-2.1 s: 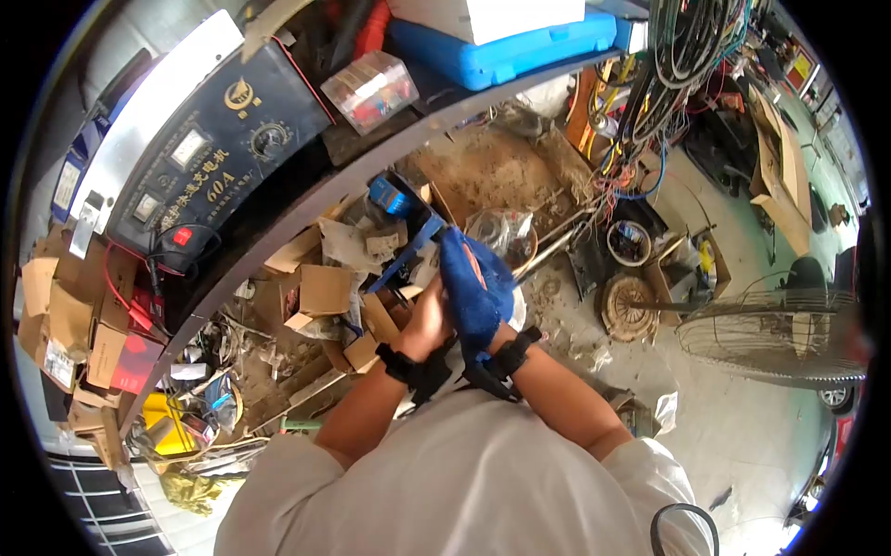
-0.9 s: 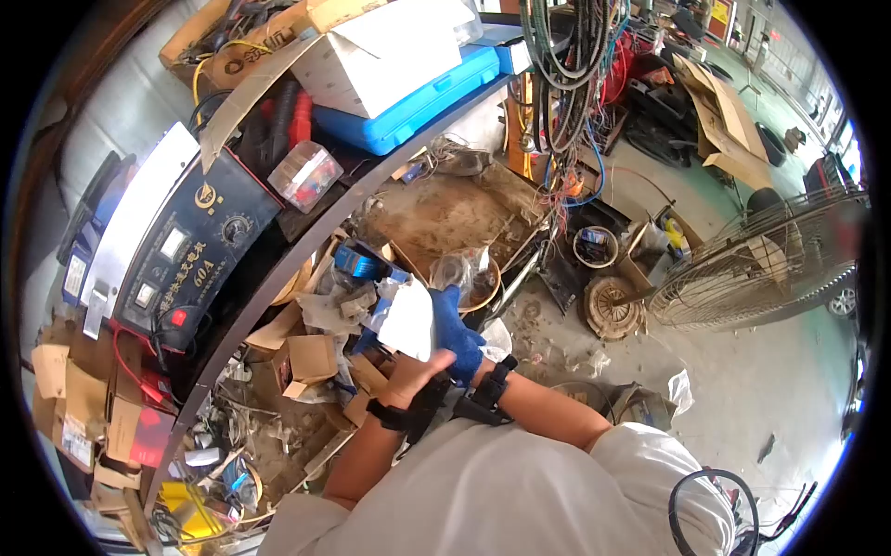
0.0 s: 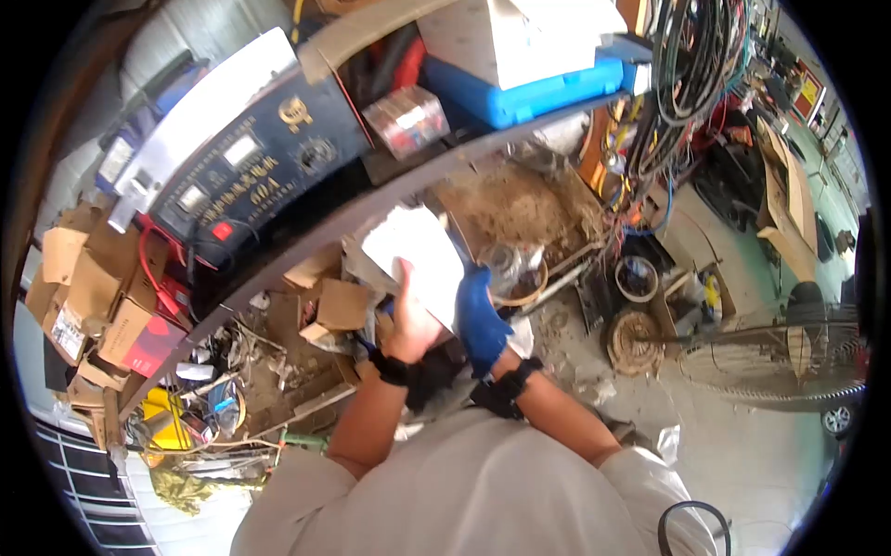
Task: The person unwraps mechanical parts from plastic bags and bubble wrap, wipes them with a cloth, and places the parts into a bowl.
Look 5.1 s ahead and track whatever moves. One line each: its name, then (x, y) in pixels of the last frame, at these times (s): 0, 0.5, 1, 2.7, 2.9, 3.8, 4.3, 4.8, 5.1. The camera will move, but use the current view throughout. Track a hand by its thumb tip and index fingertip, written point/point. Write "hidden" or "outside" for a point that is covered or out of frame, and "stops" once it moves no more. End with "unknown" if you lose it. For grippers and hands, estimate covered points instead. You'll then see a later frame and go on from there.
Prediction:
blue cloth: (480, 320) (495, 316) (482, 311) (478, 300) (496, 295) (490, 310) (519, 299) (490, 304) (494, 309)
white labeled plastic package: (419, 259) (429, 269) (430, 241) (444, 251) (453, 259) (440, 261) (434, 270) (441, 252) (430, 266)
left hand: (410, 265)/(449, 260) (384, 260)/(433, 243) (461, 295)/(469, 273) (443, 282)/(454, 271) (452, 286)/(473, 278) (425, 270)/(442, 255) (416, 263)/(442, 252) (453, 273)/(478, 268) (437, 278)/(458, 264)
right hand: (455, 295)/(461, 272) (475, 292)/(476, 286) (446, 287)/(484, 265) (445, 303)/(451, 275) (456, 289)/(467, 257) (464, 286)/(460, 273) (496, 279)/(496, 260) (462, 285)/(472, 265) (471, 270)/(459, 263)

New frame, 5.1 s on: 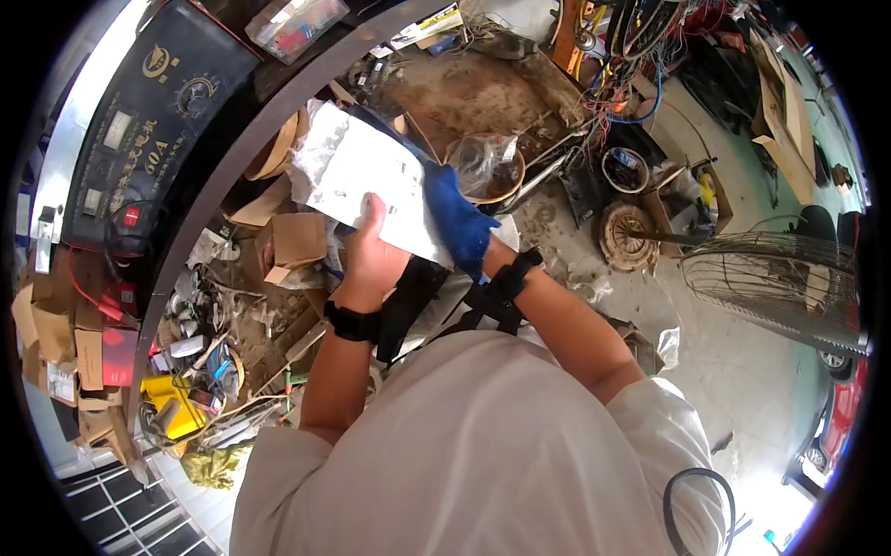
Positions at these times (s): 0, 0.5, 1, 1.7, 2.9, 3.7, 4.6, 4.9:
blue cloth: (457, 218) (452, 211) (530, 230) (473, 258) (525, 231) (558, 231) (585, 222) (582, 224)
white labeled plastic package: (369, 179) (368, 181) (374, 194) (411, 183) (320, 189) stops
clear zip bag with metal bearing: (482, 163) (482, 163) (482, 163) (482, 163) (482, 163) (482, 163) (482, 163) (485, 139)
left hand: (375, 193)/(403, 171) (383, 200)/(416, 185) (369, 207)/(398, 187) (412, 210)/(447, 195) (520, 249)/(514, 231) (568, 236)/(566, 215) (441, 187)/(442, 194) (446, 127)/(445, 130)
right hand: (420, 176)/(407, 169) (414, 201)/(420, 152) (481, 219)/(481, 185) (423, 249)/(430, 223) (501, 209)/(497, 211) (554, 211)/(542, 222) (587, 223)/(593, 209) (580, 221)/(584, 208)

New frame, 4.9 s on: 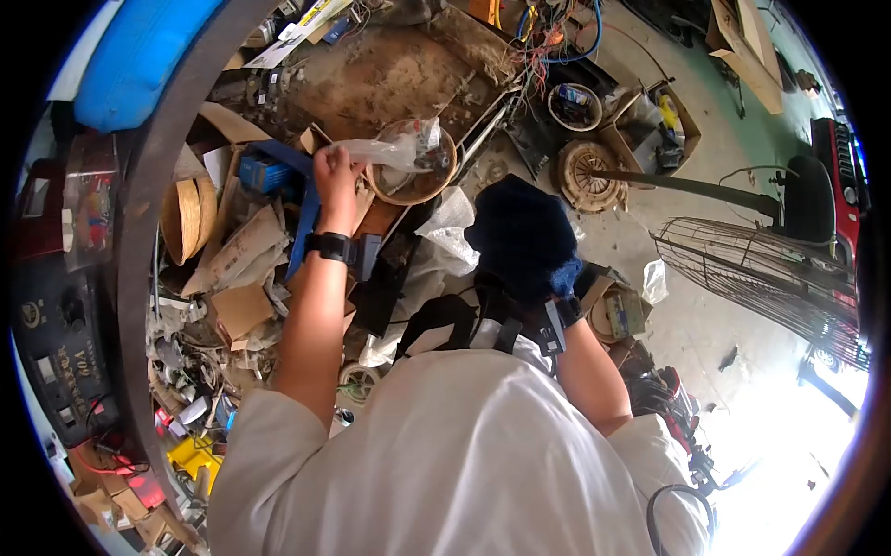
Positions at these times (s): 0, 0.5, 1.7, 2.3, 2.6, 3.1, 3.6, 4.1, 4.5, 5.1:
blue cloth: (523, 236) (438, 257) (411, 287) (407, 286) (389, 270) (374, 311) (377, 312) (384, 318) (374, 322) (380, 313)
clear zip bag with metal bearing: (390, 150) (360, 272) (383, 322) (354, 305) (354, 327) (354, 352) (355, 376) (345, 369) (329, 383) (300, 396)
left hand: (343, 149)/(344, 151) (314, 225)/(324, 214) (371, 267)/(369, 256) (358, 291)/(365, 284) (365, 317)/(363, 314) (331, 308)/(315, 302) (339, 306)/(342, 308) (331, 313)/(332, 309) (290, 324)/(298, 321) (229, 333)/(247, 322)
right hand: (520, 238)/(524, 212) (410, 281)/(407, 224) (380, 265)/(380, 234) (371, 253)/(358, 235) (349, 266)/(333, 234) (333, 275)/(328, 279) (350, 268)/(339, 286) (342, 280)/(330, 285) (325, 286)/(319, 298) (338, 284)/(324, 297)

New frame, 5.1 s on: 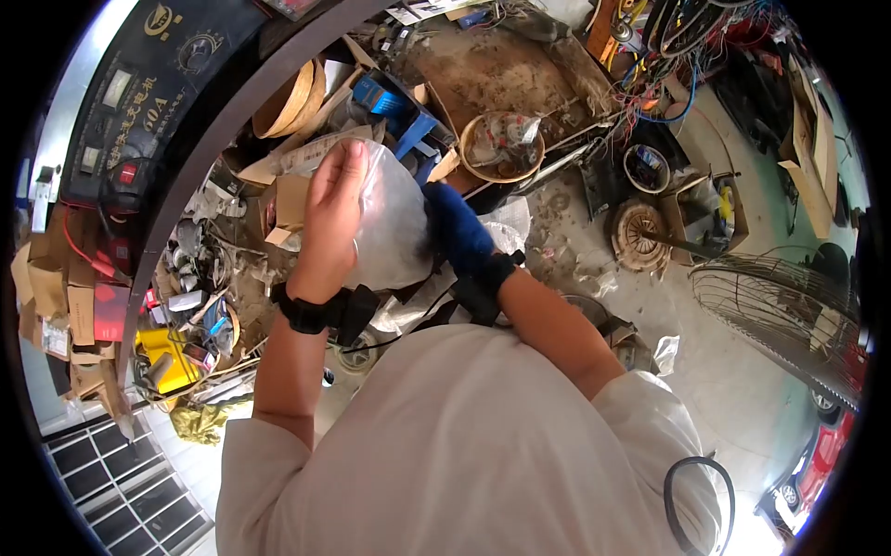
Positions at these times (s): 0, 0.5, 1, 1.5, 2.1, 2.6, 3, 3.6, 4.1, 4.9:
blue cloth: (458, 229) (462, 222) (433, 199) (447, 194) (462, 225) (477, 230) (505, 200) (527, 212) (503, 229) (573, 194)
clear zip bag with metal bearing: (391, 222) (363, 219) (364, 154) (373, 122) (381, 180) (434, 164) (401, 158) (458, 189) (491, 155) (307, 153)
left hand: (353, 140)/(369, 147) (264, 158)/(280, 156) (366, 171)/(394, 158) (396, 191)/(408, 176) (392, 209)/(400, 185) (434, 226)/(436, 197) (399, 206)/(404, 180) (410, 238)/(417, 209) (439, 234)/(489, 196) (314, 156)/(323, 146)
right hand: (434, 186)/(412, 195) (437, 180)/(435, 191) (427, 198)/(421, 182) (414, 191)/(421, 161) (449, 156)/(432, 157) (485, 158)/(460, 162) (517, 157)/(479, 150) (512, 166)/(509, 158) (513, 160)/(495, 141) (607, 165)/(584, 141)

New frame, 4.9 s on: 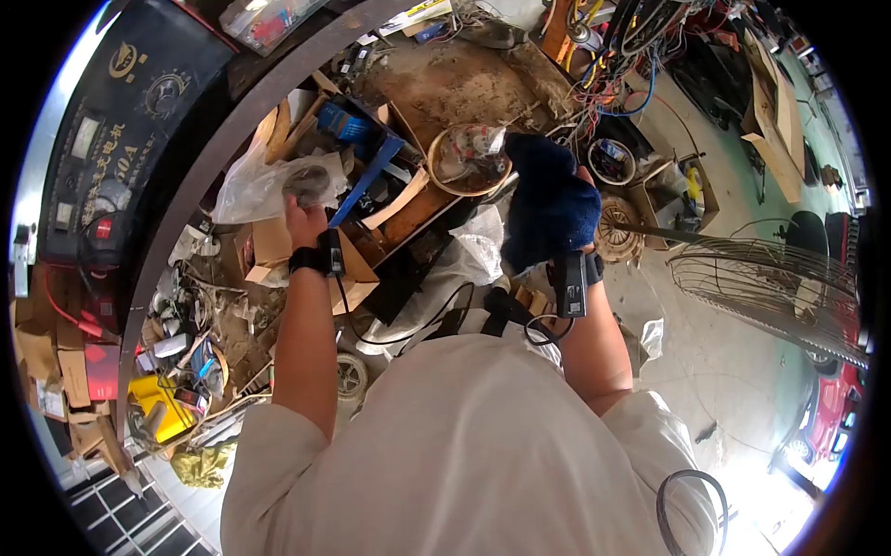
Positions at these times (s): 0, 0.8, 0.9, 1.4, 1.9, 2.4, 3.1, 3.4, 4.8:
blue cloth: (548, 203) (535, 212) (536, 214) (590, 222) (617, 252) (600, 229) (555, 209) (533, 198) (492, 237)
red-printed plastic parts bag: (471, 152) (471, 152) (471, 152) (471, 152) (470, 149) (489, 137) (501, 122) (561, 124) (494, 174)
left hand: (285, 189)/(294, 178) (528, 232)/(528, 209) (550, 218)/(553, 202) (481, 170)/(479, 159) (455, 152)/(439, 153) (466, 135)/(459, 137) (483, 101)/(472, 104) (550, 135)/(539, 129) (438, 181)/(424, 156)
right hand: (580, 171)/(555, 150) (572, 174)/(540, 159) (571, 184)/(547, 173) (594, 219)/(598, 207) (612, 252)/(627, 234) (580, 232)/(591, 206) (537, 191)/(537, 177) (493, 194)/(508, 162) (454, 214)/(466, 183)

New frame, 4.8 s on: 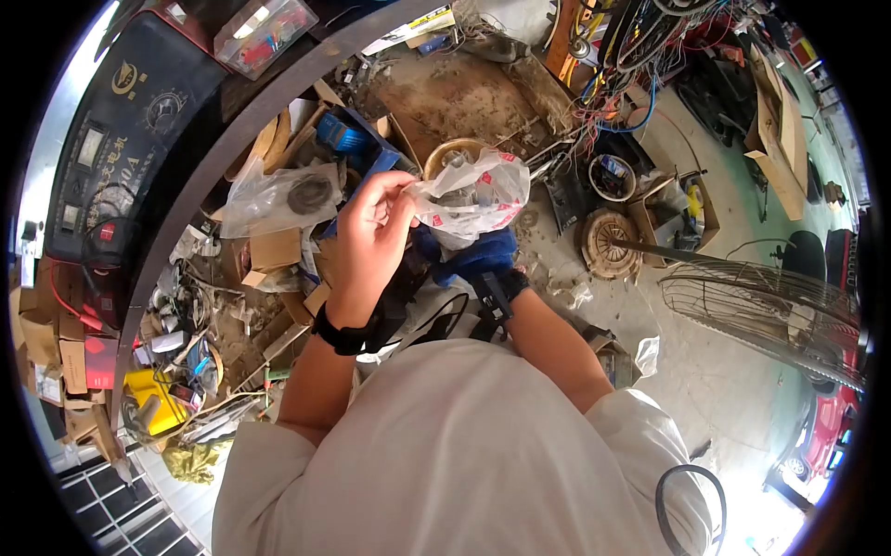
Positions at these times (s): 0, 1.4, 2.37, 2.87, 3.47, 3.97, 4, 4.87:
blue cloth: (476, 254) (447, 217) (465, 235) (451, 224) (463, 213) (433, 241) (431, 241) (404, 252)
red-printed plastic parts bag: (471, 196) (399, 190) (396, 195) (369, 188) (378, 192) (349, 206) (343, 210) (332, 205)
left hand: (416, 201)/(405, 176) (391, 193)/(422, 185) (351, 200)/(384, 180) (395, 211)/(408, 210) (393, 215)/(407, 205) (350, 238)/(364, 222) (344, 242)/(356, 220) (330, 232)/(333, 227)
right hand: (439, 231)/(452, 201) (415, 211)/(425, 191) (438, 203)/(432, 194) (424, 208)/(434, 191) (431, 202)/(440, 168) (390, 233)/(388, 199) (384, 235)/(383, 201) (365, 248)/(368, 207)

